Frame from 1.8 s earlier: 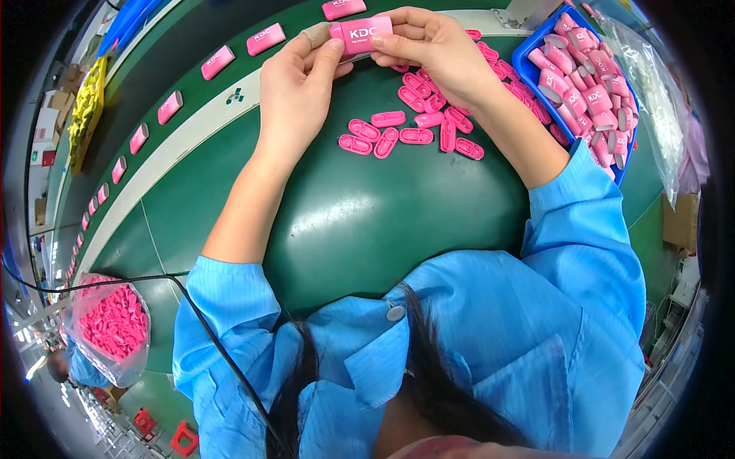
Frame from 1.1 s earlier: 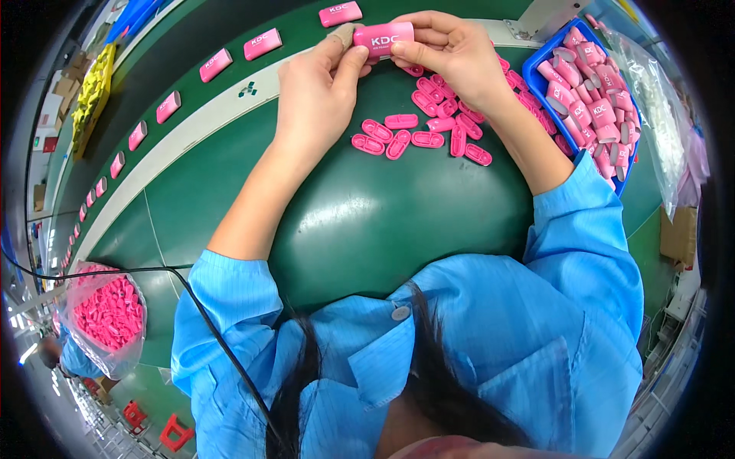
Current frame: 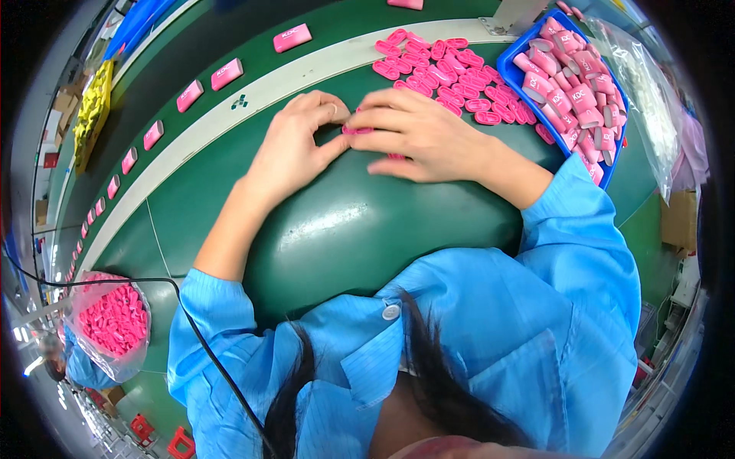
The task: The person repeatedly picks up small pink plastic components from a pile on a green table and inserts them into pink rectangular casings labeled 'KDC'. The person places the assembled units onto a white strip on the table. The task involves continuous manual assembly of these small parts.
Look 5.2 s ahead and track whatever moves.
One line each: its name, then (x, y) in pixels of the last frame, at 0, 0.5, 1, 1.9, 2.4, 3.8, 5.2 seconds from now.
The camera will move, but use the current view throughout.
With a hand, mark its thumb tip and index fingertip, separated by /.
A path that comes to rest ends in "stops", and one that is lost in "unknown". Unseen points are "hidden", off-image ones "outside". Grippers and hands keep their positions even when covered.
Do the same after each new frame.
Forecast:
pink KDC casing: hidden hidden hidden (345, 48) (344, 33) (278, 38) (278, 38)
pink KDC casing: hidden hidden hidden hidden hidden (363, 43) outside
pink oval end cap: (355, 130) (328, 44) (322, 47) (323, 50) hidden hidden hidden
pink oval end cap: hidden (344, 117) (344, 117) (344, 117) (344, 117) (340, 45) hidden
left hand: (347, 135)/(347, 117) (333, 50)/(336, 39) (322, 53)/(332, 45) (330, 60)/(323, 43) (338, 65)/(318, 26) (345, 51)/(343, 41) (371, 82)/(361, 66)
right hand: (379, 163)/(359, 142) (343, 58)/(342, 46) outside (358, 52)/(354, 33) (355, 37)/(354, 23) (376, 45)/(370, 35) outside

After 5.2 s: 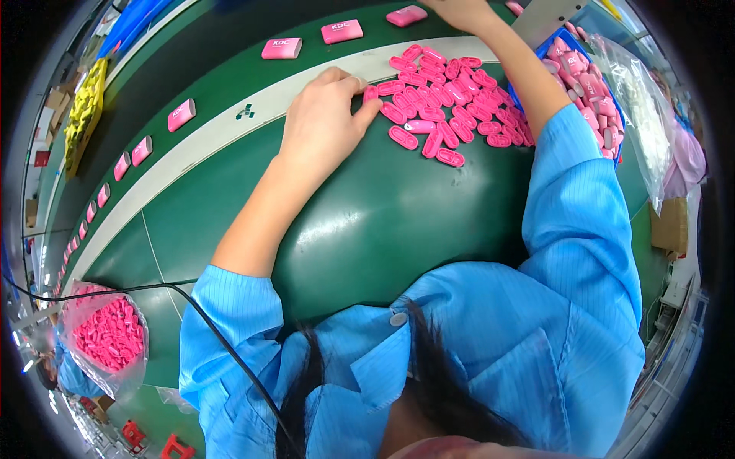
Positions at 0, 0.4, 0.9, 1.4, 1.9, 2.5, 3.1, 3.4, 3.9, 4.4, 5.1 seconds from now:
pink KDC casing: hidden (436, 1) (384, 64) (384, 63) (389, 67) (416, 16) stops
pink KDC casing: hidden hidden hidden hidden hidden hidden (407, 32) (396, 60) (392, 64) (397, 59) (348, 25)
pink oval end cap: (370, 95) (366, 76) (350, 60) (355, 60) (361, 67) hidden hidden hidden hidden hidden hidden
pink oval end cap: hidden hidden hidden hidden hidden (393, 87) (375, 67) (369, 57) (369, 62) hidden hidden
pink oval end cap: (403, 138) (403, 138) (403, 138) (403, 138) (403, 138) (403, 138) (403, 138) (403, 138) (403, 138) (403, 138) (418, 142)
left hand: (374, 102)/(364, 85) (374, 87)/(372, 61) (355, 68)/(354, 56) (358, 71)/(357, 55) (375, 87)/(358, 57) (380, 97)/(384, 84) (380, 73)/(376, 58) (372, 62)/(359, 41) (375, 71)/(368, 54) (399, 91)/(379, 47) (415, 142)/(422, 131)
right hand: outside (430, 5)/outside (388, 65)/(378, 55) (390, 66)/(380, 51) (397, 74)/(390, 51) outside/(432, 2) (411, 39)/(403, 31) (408, 63)/(401, 51) (403, 68)/(396, 50) (411, 64)/(403, 50) outside

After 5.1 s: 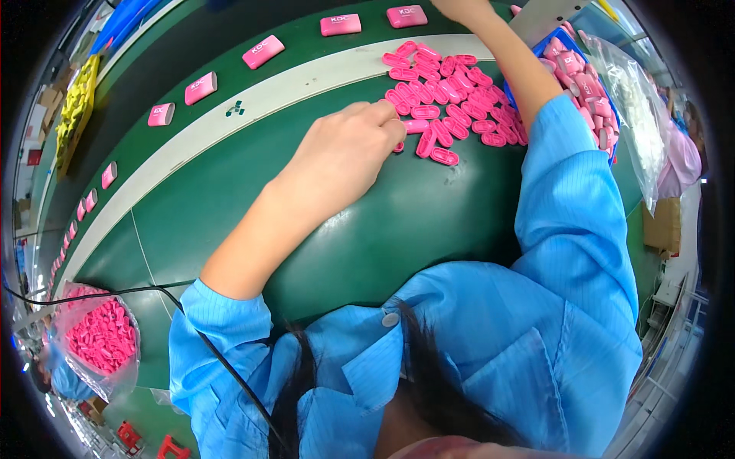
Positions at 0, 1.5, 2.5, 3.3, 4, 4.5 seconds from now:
pink KDC casing: hidden (380, 54) (373, 33) (382, 44) (377, 46) (377, 0)
pink oval end cap: (396, 143) (348, 62) (329, 33) (357, 47) (354, 51) hidden
left hand: (387, 146)/(394, 136) (360, 67)/(350, 48) (330, 33)/(339, 27) (356, 56)/(349, 36) (366, 68)/(347, 35) (368, 37)/(368, 18)
right hand: outside (389, 63)/(382, 46) (380, 37)/(372, 30) (388, 53)/(382, 33) (383, 54)/(380, 33) outside

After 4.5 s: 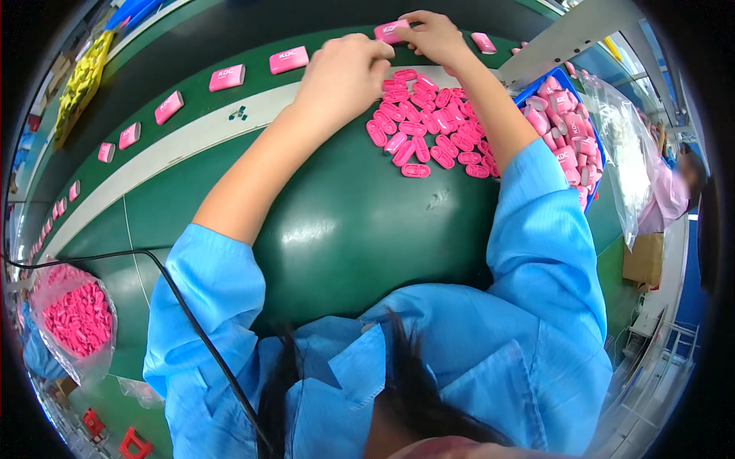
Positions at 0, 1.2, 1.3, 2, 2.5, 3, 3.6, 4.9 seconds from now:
pink KDC casing: (392, 32) (366, 38) stops
pink KDC casing: hidden (395, 60) (396, 57) (377, 72) (377, 64) (362, 38) stops
pink KDC casing: (483, 42) (483, 42) (483, 42) (483, 42) (483, 42) (446, 44) (391, 52) (384, 78)
left hand: (379, 68)/(382, 50) (354, 70)/(361, 64) (355, 71)/(362, 64) (358, 76)/(356, 63) (382, 96)/(350, 43) (376, 87)/(367, 78) (353, 76)/(359, 64) (355, 85)/(352, 65)
right hand: (397, 30)/(402, 22) (395, 67)/(391, 54) (397, 66)/(391, 53) (382, 78)/(378, 61) (382, 70)/(384, 47) (390, 16)/(401, 8) (395, 62)/(396, 41) (387, 80)/(382, 63)

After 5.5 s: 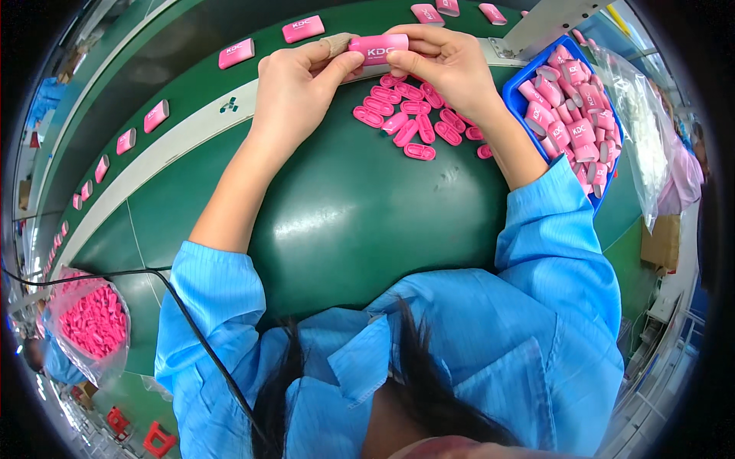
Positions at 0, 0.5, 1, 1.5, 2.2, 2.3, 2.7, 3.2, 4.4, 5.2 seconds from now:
pink KDC casing: (379, 48) (357, 23) (300, 35) stops
pink KDC casing: (426, 14) (426, 14) (406, 22) (393, 40) (371, 52) (370, 54) (352, 35) stops
pink KDC casing: (448, 6) (448, 6) (448, 6) (448, 6) (448, 6) (448, 6) (448, 6) (374, 16) (576, 160) (494, 41)
pink oval end cap: hidden hidden (374, 77) (356, 71) (345, 51) (345, 54) hidden hidden hidden hidden
pile of pink oval end caps: (423, 112) (423, 112) (423, 112) (423, 112) (423, 112) (423, 112) (423, 112) (439, 114) (496, 115) (473, 132)
left hand: (355, 55)/(348, 39) (346, 39)/(334, 13) (361, 75)/(358, 61) (353, 81)/(349, 63) (349, 58)/(348, 43) (348, 61)/(346, 48) (341, 59)/(324, 22) (401, 124)/(398, 82) (523, 128)/(527, 92) (364, 69)/(372, 52)
right hand: (392, 55)/(386, 36) (364, 22)/(361, 24) (401, 14)/(407, 10) (394, 41)/(388, 29) (381, 57)/(376, 39) (382, 58)/(377, 40) (357, 33)/(356, 26) (384, 9)/(393, 1) (583, 165)/(579, 149) (507, 40)/(488, 37)

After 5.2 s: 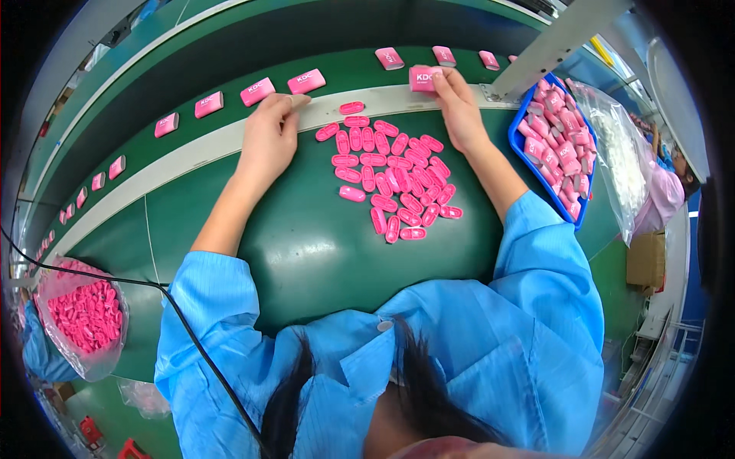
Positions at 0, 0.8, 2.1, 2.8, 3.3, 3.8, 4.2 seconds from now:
pink KDC casing: (425, 78) (420, 95) hidden (423, 94) hidden hidden hidden
pink KDC casing: (389, 57) (389, 57) (354, 80) (337, 68) stops
pink KDC casing: (443, 55) (443, 55) (443, 55) (399, 60) (360, 67) (356, 76) (355, 75)
pink oval end cap: (351, 108) (331, 95) (334, 82) hidden hidden hidden hidden
pink oval end cap: (327, 132) (327, 132) (327, 132) (334, 124) (346, 81) (334, 73) (337, 77)
left hand: (301, 116)/(309, 101) (335, 101)/(338, 89) (339, 88)/(331, 75) (329, 124)/(326, 113) (342, 84)/(342, 77) (337, 78)/(330, 69) (341, 87)/(331, 69)
right hand: (433, 77)/(419, 75) (412, 89)/(414, 85) (361, 86)/(356, 70) (369, 49)/(376, 38) (360, 67)/(358, 57) (357, 77)/(352, 69) (359, 78)/(354, 67)

